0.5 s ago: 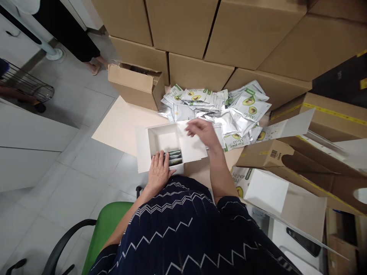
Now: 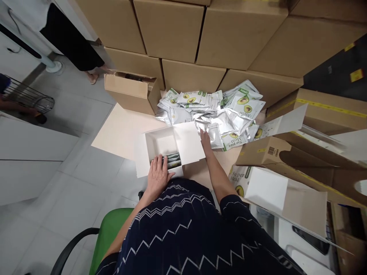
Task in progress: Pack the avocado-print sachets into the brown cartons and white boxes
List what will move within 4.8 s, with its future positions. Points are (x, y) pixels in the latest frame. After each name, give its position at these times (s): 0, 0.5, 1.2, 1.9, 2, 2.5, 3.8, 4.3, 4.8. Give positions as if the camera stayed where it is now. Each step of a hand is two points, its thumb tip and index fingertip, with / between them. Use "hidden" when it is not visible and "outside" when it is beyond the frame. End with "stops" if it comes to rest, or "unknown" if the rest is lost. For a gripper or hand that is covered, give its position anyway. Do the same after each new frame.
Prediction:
avocado-print foil sachet: (213, 136) (204, 129) (171, 145) (169, 156) (168, 158) (171, 162) hidden hidden hidden
avocado-print foil sachet: hidden hidden hidden (207, 143) (207, 143) (207, 143) (211, 136) (188, 138) (157, 145)
right hand: (197, 141)/(196, 133) (203, 135)/(201, 130) (183, 143)/(180, 142) (163, 154)/(161, 151) (162, 153)/(162, 152) (163, 155)/(163, 157) (219, 138)/(220, 135) (196, 141)/(193, 133) (163, 144)/(157, 144)

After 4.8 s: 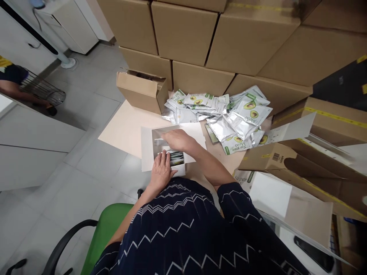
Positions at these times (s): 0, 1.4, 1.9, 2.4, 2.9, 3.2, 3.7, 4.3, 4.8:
avocado-print foil sachet: (221, 128) (221, 128) (221, 128) (220, 126) (218, 127) (220, 126) (174, 137) (175, 143) (176, 147)

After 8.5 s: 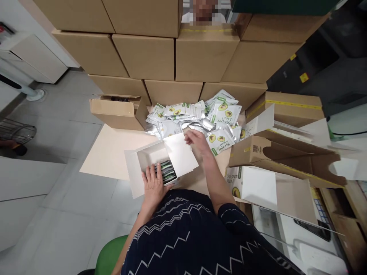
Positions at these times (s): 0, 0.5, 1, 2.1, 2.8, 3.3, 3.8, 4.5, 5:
avocado-print foil sachet: (220, 140) (218, 139) (211, 142) (147, 156) (154, 160) (158, 162) (159, 162) hidden hidden
right hand: (187, 133)/(183, 135) (211, 141)/(229, 132) (210, 143)/(227, 136) (157, 155)/(149, 157) unknown

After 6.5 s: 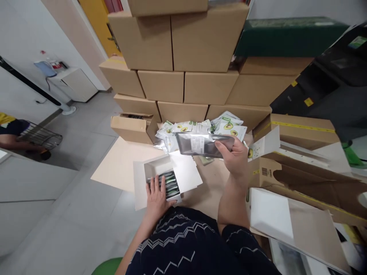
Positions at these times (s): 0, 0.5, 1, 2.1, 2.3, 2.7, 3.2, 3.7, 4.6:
avocado-print foil sachet: (204, 145) (156, 170) (157, 171) (159, 167) (159, 167) (159, 167) (159, 167) (159, 167) hidden
avocado-print foil sachet: (185, 127) (185, 127) (185, 127) (182, 128) (184, 129) (187, 124) (223, 73) (164, 72) (148, 169)
right hand: (218, 142)/(217, 139) (157, 171)/(154, 172) (155, 172)/(152, 173) (186, 132)/(185, 127) (187, 134)/(186, 134) (197, 126)/(193, 125) (231, 87)/(229, 80) (183, 82)/(173, 69) (162, 166)/(158, 168)

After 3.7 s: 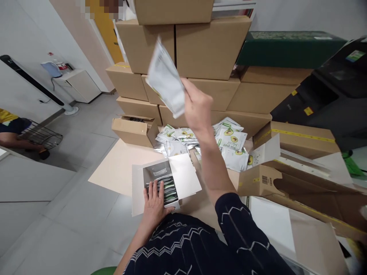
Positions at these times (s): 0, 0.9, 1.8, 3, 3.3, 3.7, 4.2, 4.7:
avocado-print foil sachet: (166, 78) (146, 173) (153, 175) (163, 176) (163, 176) hidden hidden hidden
avocado-print foil sachet: hidden (204, 153) (204, 153) (204, 153) (204, 153) (204, 153) (205, 154) (200, 160)
left hand: (171, 204)/(162, 181) (173, 205)/(162, 182) (173, 205)/(162, 182) (165, 181)/(158, 170) (166, 180)/(159, 170) (167, 181)/(161, 171) stops
right hand: (185, 88)/(175, 76) (161, 170)/(157, 173) (155, 177)/(150, 170) (157, 178)/(158, 179) (161, 176)/(160, 177) (209, 157)/(212, 152) (209, 161)/(208, 156) (218, 152)/(211, 156)

